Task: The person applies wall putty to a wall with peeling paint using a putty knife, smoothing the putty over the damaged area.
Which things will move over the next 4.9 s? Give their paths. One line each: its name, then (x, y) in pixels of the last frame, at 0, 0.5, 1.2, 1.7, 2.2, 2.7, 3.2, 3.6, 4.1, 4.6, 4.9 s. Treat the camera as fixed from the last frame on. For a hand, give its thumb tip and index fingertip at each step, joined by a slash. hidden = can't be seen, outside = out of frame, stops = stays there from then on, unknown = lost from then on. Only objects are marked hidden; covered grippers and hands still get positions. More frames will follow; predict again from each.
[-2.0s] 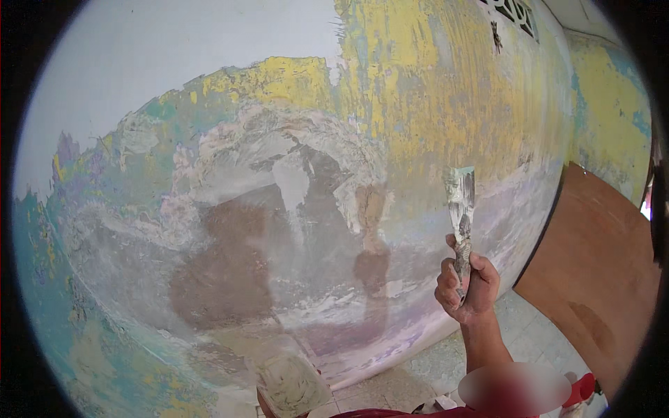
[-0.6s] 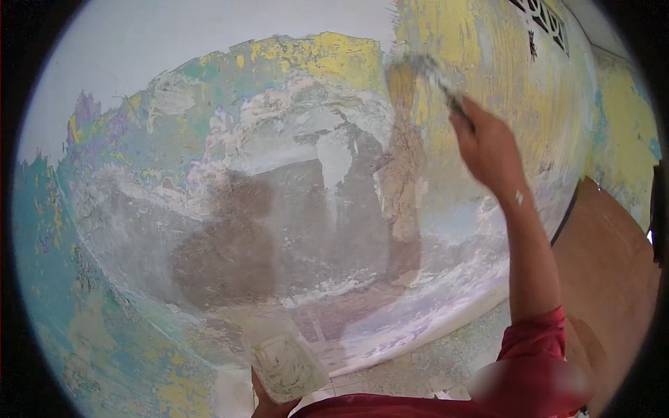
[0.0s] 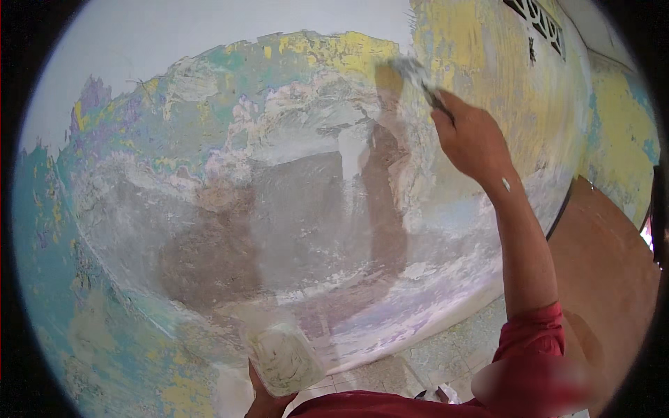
metal putty knife: (424, 88) (426, 125) (391, 57) (420, 107) (437, 157) (407, 192) (415, 213) (402, 158) (398, 147) (396, 125) (409, 229)
clear plastic tub of putty: (284, 357) (284, 360) (284, 357) (281, 357) (283, 351) (278, 358) (277, 354) (281, 352) (279, 354) (280, 354) (268, 363)
left hand: (249, 350)/(279, 336) (251, 352)/(282, 339) (249, 351)/(281, 336) (246, 349)/(277, 335) (250, 342)/(283, 329) (243, 351)/(276, 335) (242, 347)/(274, 333) (248, 343)/(282, 329) (244, 342)/(278, 328) (244, 346)/(277, 332) (232, 356)/(264, 340)
right hand: (438, 115)/(439, 102) (442, 145)/(439, 126) (422, 83)/(415, 68) (445, 130)/(439, 117) (454, 182)/(448, 167) (417, 221)/(418, 199) (422, 239)/(423, 218) (423, 188)/(419, 168) (417, 180)/(416, 162) (418, 159)/(420, 138) (420, 246)/(421, 226)

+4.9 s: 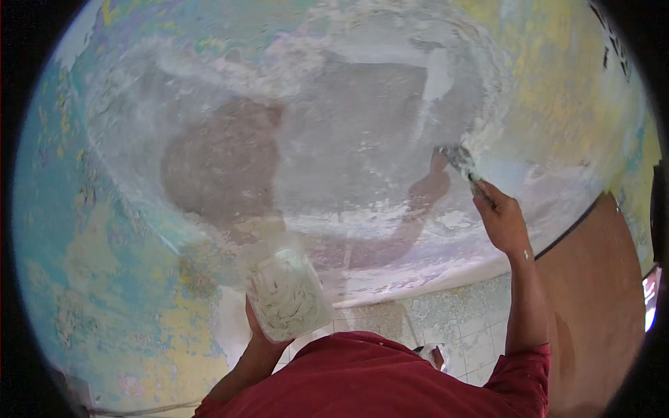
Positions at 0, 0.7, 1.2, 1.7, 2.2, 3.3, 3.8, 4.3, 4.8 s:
metal putty knife: (469, 172) (458, 140) (441, 163) (410, 139) (327, 247) (289, 327) (265, 344) (274, 326) (254, 319)
clear plastic tub of putty: (287, 292) (279, 295) (280, 289) (259, 251) (275, 260) (260, 318) (234, 330) (246, 319) (223, 326)
left hand: (249, 280)/(287, 264) (239, 285)/(276, 268) (241, 279)/(277, 262) (213, 250)/(246, 223) (222, 257)/(265, 233) (226, 323)/(249, 304) (211, 342)/(226, 322) (209, 337)/(236, 303) (191, 343)/(213, 308)
right hand: (478, 193)/(481, 174) (464, 174)/(467, 153) (455, 188)/(457, 166) (421, 170)/(425, 150) (377, 260)/(357, 231) (315, 339)/(309, 324) (288, 347)/(281, 333) (301, 332)/(292, 321) (287, 333)/(275, 324)

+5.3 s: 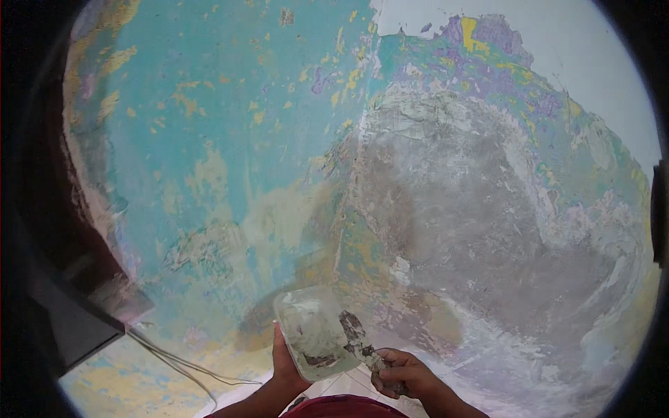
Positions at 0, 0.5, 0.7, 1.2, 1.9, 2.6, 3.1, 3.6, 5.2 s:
metal putty knife: (363, 348) (355, 342) (375, 334) (419, 314) (471, 122) (521, 141) (495, 131) (535, 183) (556, 223)
clear plastic tub of putty: (318, 333) (321, 325) (337, 323) (344, 321) (362, 316) (375, 320) (373, 329) (392, 327) (391, 348)
left hand: (278, 320)/(319, 312) (280, 309)/(322, 303) (299, 306)/(338, 302) (307, 305)/(346, 299) (329, 296)/(364, 294) (348, 296)/(383, 297) (346, 304)/(378, 306) (365, 303)/(398, 309) (371, 322)/(400, 327)
right hand: (383, 371)/(366, 359) (373, 369)/(362, 351) (390, 363)/(374, 347) (441, 326)/(414, 340) (513, 145)/(491, 123) (557, 179)/(548, 154) (521, 150)/(515, 133) (556, 221)/(552, 196) (567, 263)/(570, 242)

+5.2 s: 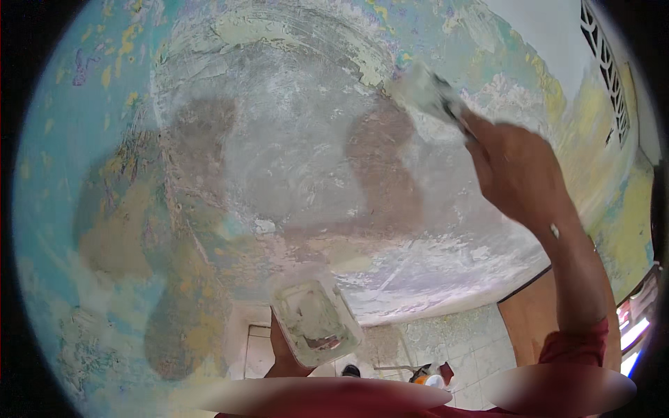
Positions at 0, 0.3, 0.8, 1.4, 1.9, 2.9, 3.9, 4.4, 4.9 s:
metal putty knife: (443, 102) (396, 83) (480, 150) (225, 7) (281, 37) outside outside outside outside
clear plastic tub of putty: (315, 319) (313, 320) (307, 318) (287, 317) (280, 317) (265, 318) (267, 322) (275, 334) (277, 330)
left hand: (275, 306)/(309, 291) (275, 309)/(311, 294) (262, 306)/(301, 290) (244, 311)/(280, 291) unknown
right hand: (479, 145)/(471, 120) (439, 125)/(434, 110) (498, 182)/(493, 156) outside (330, 42)/(337, 45) outside outside/(425, 7) outside (362, 3)/outside

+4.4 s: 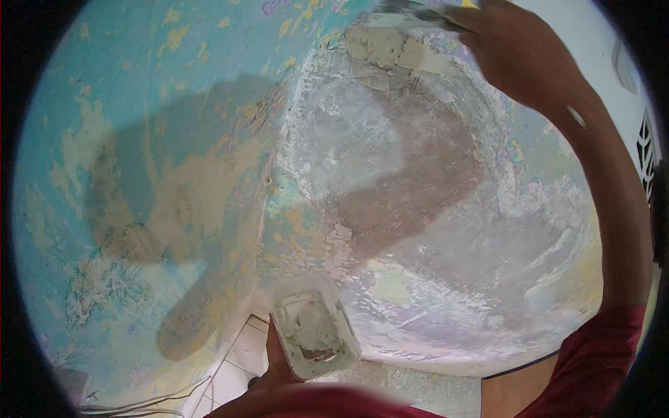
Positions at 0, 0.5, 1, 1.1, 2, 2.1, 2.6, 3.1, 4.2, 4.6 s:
metal putty knife: (423, 17) (462, 62) (415, 23) (371, 19) (468, 100) (482, 117) (358, 43) (426, 79) (481, 95) (374, 79)
clear plastic tub of putty: (316, 329) (316, 327) (316, 325) (312, 326) (315, 328) (315, 328) (315, 331) (312, 335) (311, 338) (302, 338)
right hand: (475, 36)/(461, 20) (501, 90)/(494, 73) (466, 43)/(466, 39) (440, 38)/(449, 43) (508, 132)/(501, 116) (519, 152)/(513, 133) (411, 60)/(404, 53) (466, 100)/(467, 99) (521, 115)/(520, 112) (424, 106)/(407, 83)

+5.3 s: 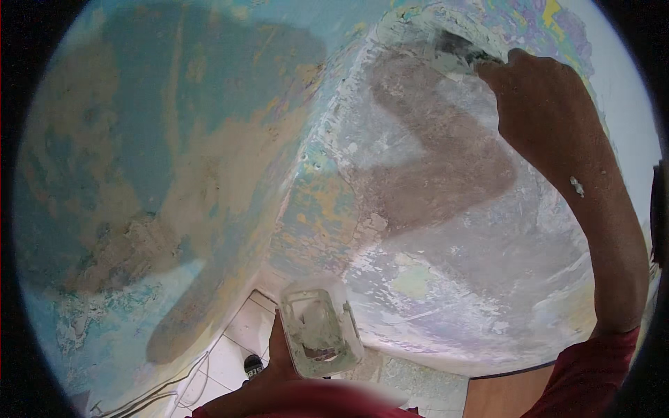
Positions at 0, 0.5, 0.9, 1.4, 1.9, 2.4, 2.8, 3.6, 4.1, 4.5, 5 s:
metal putty knife: (469, 56) (440, 48) (391, 77) (423, 131) (363, 107) (328, 165) (372, 98) (318, 214) (365, 239) (356, 174) (335, 144)
clear plastic tub of putty: (320, 327) (313, 332) (311, 333) (294, 338) (284, 344) (282, 344) (282, 344) (272, 347) (264, 344) (275, 343) (251, 348)
left hand: (269, 307)/(316, 302) (270, 311)/(313, 305) (269, 314)/(313, 308) (249, 320)/(296, 308) (236, 329)/(280, 313) unknown
right hand: (494, 86)/(475, 72) (486, 72)/(470, 62) (426, 117)/(405, 88) (439, 172)/(431, 146) (345, 124)/(339, 112) (316, 190)/(308, 185) (357, 118)/(349, 97) (319, 244)/(314, 229) (379, 268)/(382, 235) (349, 199)/(343, 205) (322, 161)/(319, 168)

